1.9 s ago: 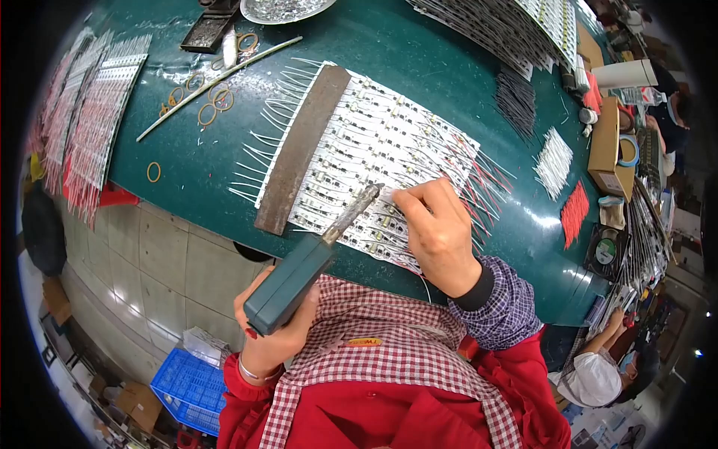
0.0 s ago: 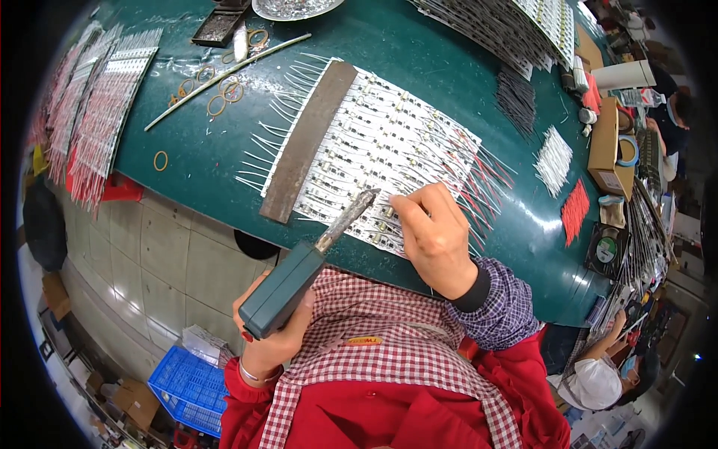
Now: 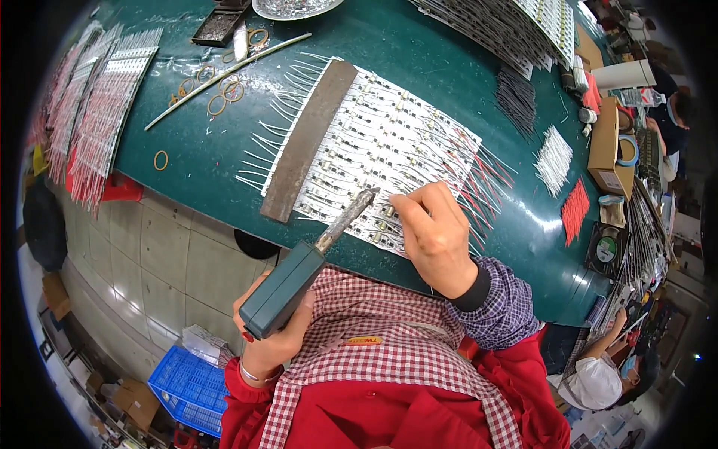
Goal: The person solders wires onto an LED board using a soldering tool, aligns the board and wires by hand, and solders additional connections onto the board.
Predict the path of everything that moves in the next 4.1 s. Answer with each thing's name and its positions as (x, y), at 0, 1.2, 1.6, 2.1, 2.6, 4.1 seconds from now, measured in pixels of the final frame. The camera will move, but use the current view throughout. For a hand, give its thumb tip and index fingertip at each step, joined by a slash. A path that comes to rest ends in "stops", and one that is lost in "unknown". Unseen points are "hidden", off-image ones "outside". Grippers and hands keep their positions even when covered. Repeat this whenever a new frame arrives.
dark green soldering gun: (294, 275) (303, 284) (292, 289) (288, 293) (296, 296) (300, 291)
small bunch of white wires: (390, 200) (383, 209) (384, 212) (382, 223) stops
left hand: (307, 298)/(299, 282) (309, 305)/(304, 293) (304, 310)/(297, 298) (300, 312)/(293, 296) (303, 316)/(296, 304) (305, 313)/(301, 302)
right hand: (406, 211)/(397, 200) (404, 225)/(394, 214) (402, 222)/(391, 213) (404, 231)/(395, 221) (396, 231)/(386, 224) (398, 235)/(389, 226)

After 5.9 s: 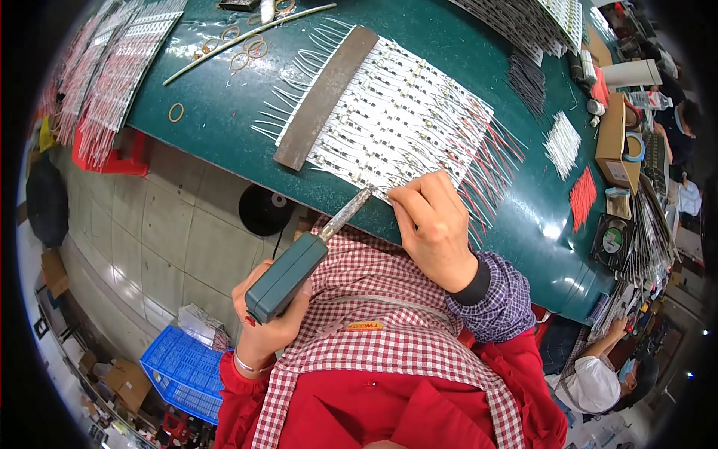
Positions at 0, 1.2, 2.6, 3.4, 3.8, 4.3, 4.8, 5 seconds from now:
dark green soldering gun: (298, 265) (283, 261) (277, 216) (236, 117) outside (247, 78) (244, 113) (233, 124)
small bunch of red wires: hidden hidden hidden hidden (580, 195) (591, 199) (549, 142) (537, 136)
left hand: (305, 286)/(300, 275) (298, 285)/(289, 264) (298, 244)/(284, 212) (273, 152)/(247, 113) (277, 25)/(265, 27) (288, 115)/(260, 81) (285, 155)/(249, 103) (275, 163)/(241, 113)

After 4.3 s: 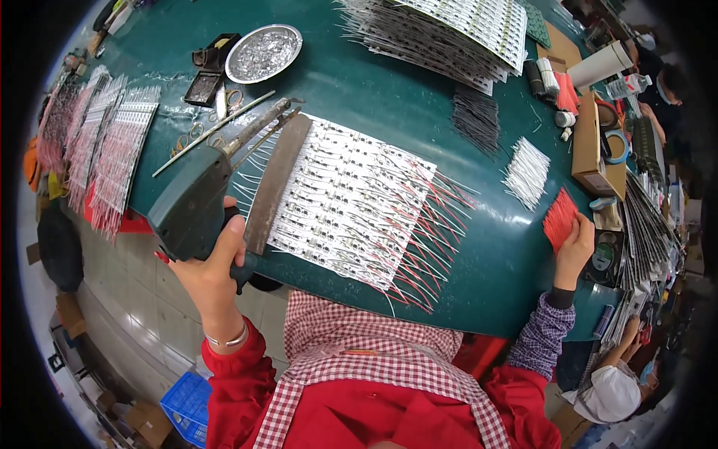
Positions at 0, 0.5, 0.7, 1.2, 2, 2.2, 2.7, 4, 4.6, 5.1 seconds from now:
dark green soldering gun: (202, 193) (207, 219) (201, 227) (214, 214) (295, 212) (304, 211) (313, 208) (305, 224) (296, 232) (291, 237)
small bunch of red wires: (573, 218) (506, 178) (491, 175) (451, 168) (382, 159) (382, 158) (381, 158) (377, 168) (377, 167) (372, 178)
left hand: (236, 218)/(214, 191) (241, 249)/(210, 209) (235, 255)/(206, 217) (247, 245)/(223, 207) (307, 246)/(295, 217) (310, 236)/(301, 222) (315, 232)/(308, 218) (308, 248)/(302, 232) (303, 253)/(296, 236) (300, 259)/(293, 240)
right hand: (577, 221)/(578, 214) (519, 188)/(515, 177) (495, 172)/(493, 165) (473, 158)/(470, 152) (403, 173)/(389, 155) (400, 172)/(389, 153) (400, 173)/(389, 153) (396, 184)/(385, 163) (394, 185)/(384, 162) (392, 195)/(381, 172)

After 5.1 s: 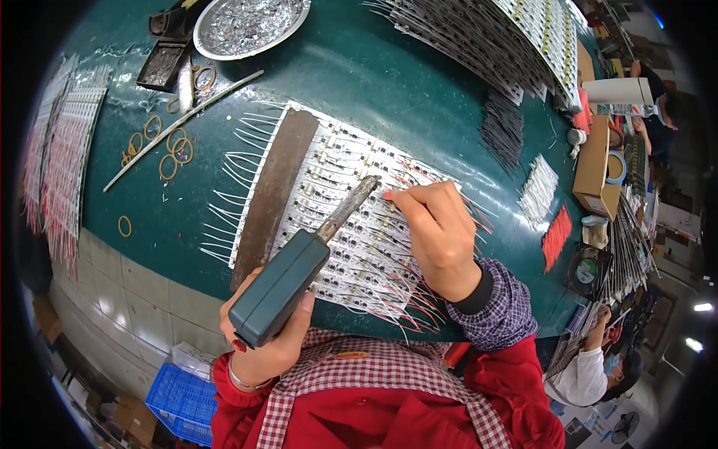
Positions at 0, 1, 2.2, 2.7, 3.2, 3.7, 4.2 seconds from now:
dark green soldering gun: (292, 272) (290, 279) (300, 287) (286, 291) (299, 285) (289, 291) (278, 294)
small bunch of red wires: (388, 196) (386, 196) (382, 208) (382, 208) (381, 208) (380, 209) (394, 219)
left hand: (306, 298)/(295, 276) (304, 305)/(294, 286) (304, 314)/(297, 298) (298, 316)/(290, 298) (306, 311)/(300, 299) (301, 314)/(292, 298) (294, 319)/(282, 298)
right hand: (409, 217)/(402, 193) (409, 217)/(400, 194) (404, 228)/(394, 207) (402, 228)/(393, 207) (402, 228)/(394, 207) (400, 228)/(393, 208) (409, 237)/(405, 216)

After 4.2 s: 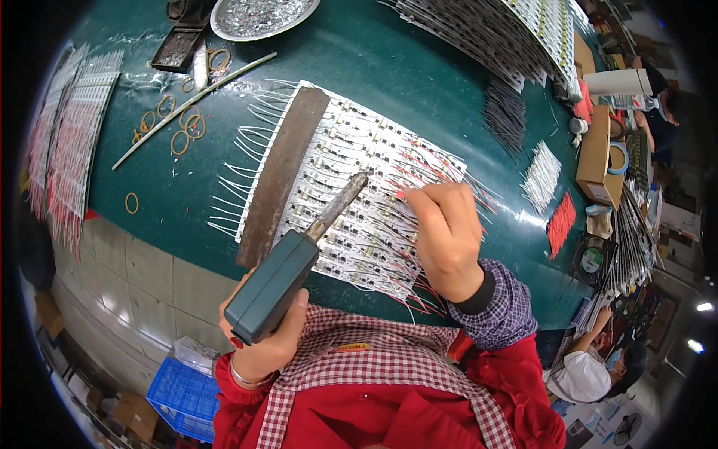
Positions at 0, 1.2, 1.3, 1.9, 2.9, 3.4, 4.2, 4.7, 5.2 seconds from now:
dark green soldering gun: (284, 271) (289, 277) (289, 278) (281, 280) (294, 286) (279, 291) (289, 297) (290, 296) (274, 304)
small bunch of red wires: (401, 195) (383, 197) (383, 197) (391, 214) (374, 210) (383, 214) (370, 223) (370, 222) (386, 228)
left hand: (299, 297)/(288, 275) (302, 303)/(294, 288) (302, 303)/(294, 287) (294, 308)/(284, 288) (303, 310)/(295, 299) (295, 316)/(286, 299) (297, 323)/(291, 309) (299, 323)/(292, 311) (291, 327)/(279, 309)
right hand: (415, 214)/(411, 191) (402, 218)/(394, 197) (402, 218)/(395, 197) (409, 233)/(404, 211) (398, 231)/(386, 212) (400, 236)/(391, 216) (392, 240)/(381, 225) (389, 242)/(380, 223) (408, 250)/(397, 231)

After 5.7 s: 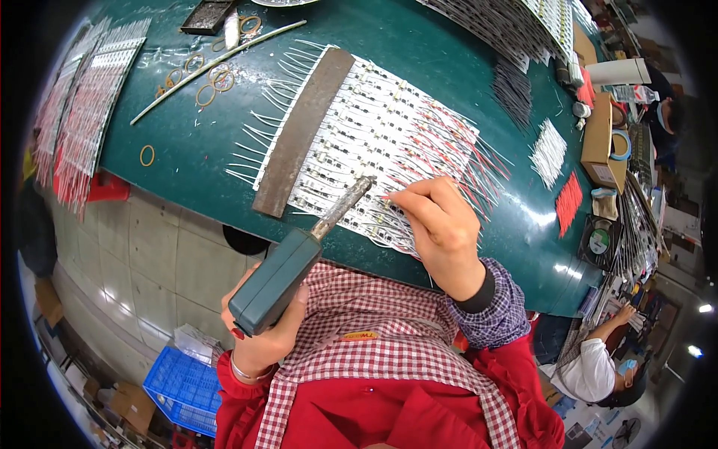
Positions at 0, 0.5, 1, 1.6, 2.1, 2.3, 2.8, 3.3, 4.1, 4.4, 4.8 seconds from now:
dark green soldering gun: (287, 266) (297, 263) (284, 271) (283, 276) (294, 277) (295, 276) (281, 282) (275, 281) (290, 285) (285, 287) (278, 290)
small bunch of red wires: (387, 199) (380, 192) (382, 192) (382, 203) (380, 202) (380, 202) (382, 203) (421, 230) (375, 214) stops
left hand: (301, 291)/(293, 273) (305, 291)/(301, 280) (298, 297)/(287, 277) (296, 300)/(287, 284) (302, 302)/(295, 288) (301, 302)/(296, 288) (294, 307)/(284, 289) (291, 306)/(281, 287) (299, 311)/(291, 300) (299, 313)/(290, 299) (294, 315)/(284, 299)
right hand: (405, 208)/(398, 196) (405, 209)/(392, 193) (406, 210)/(393, 192) (401, 219)/(392, 206) (397, 218)/(390, 205) (399, 220)/(389, 204) (399, 219)/(387, 206) (432, 243)/(429, 234) (388, 227)/(382, 218) (390, 229)/(383, 219) (396, 232)/(389, 219)

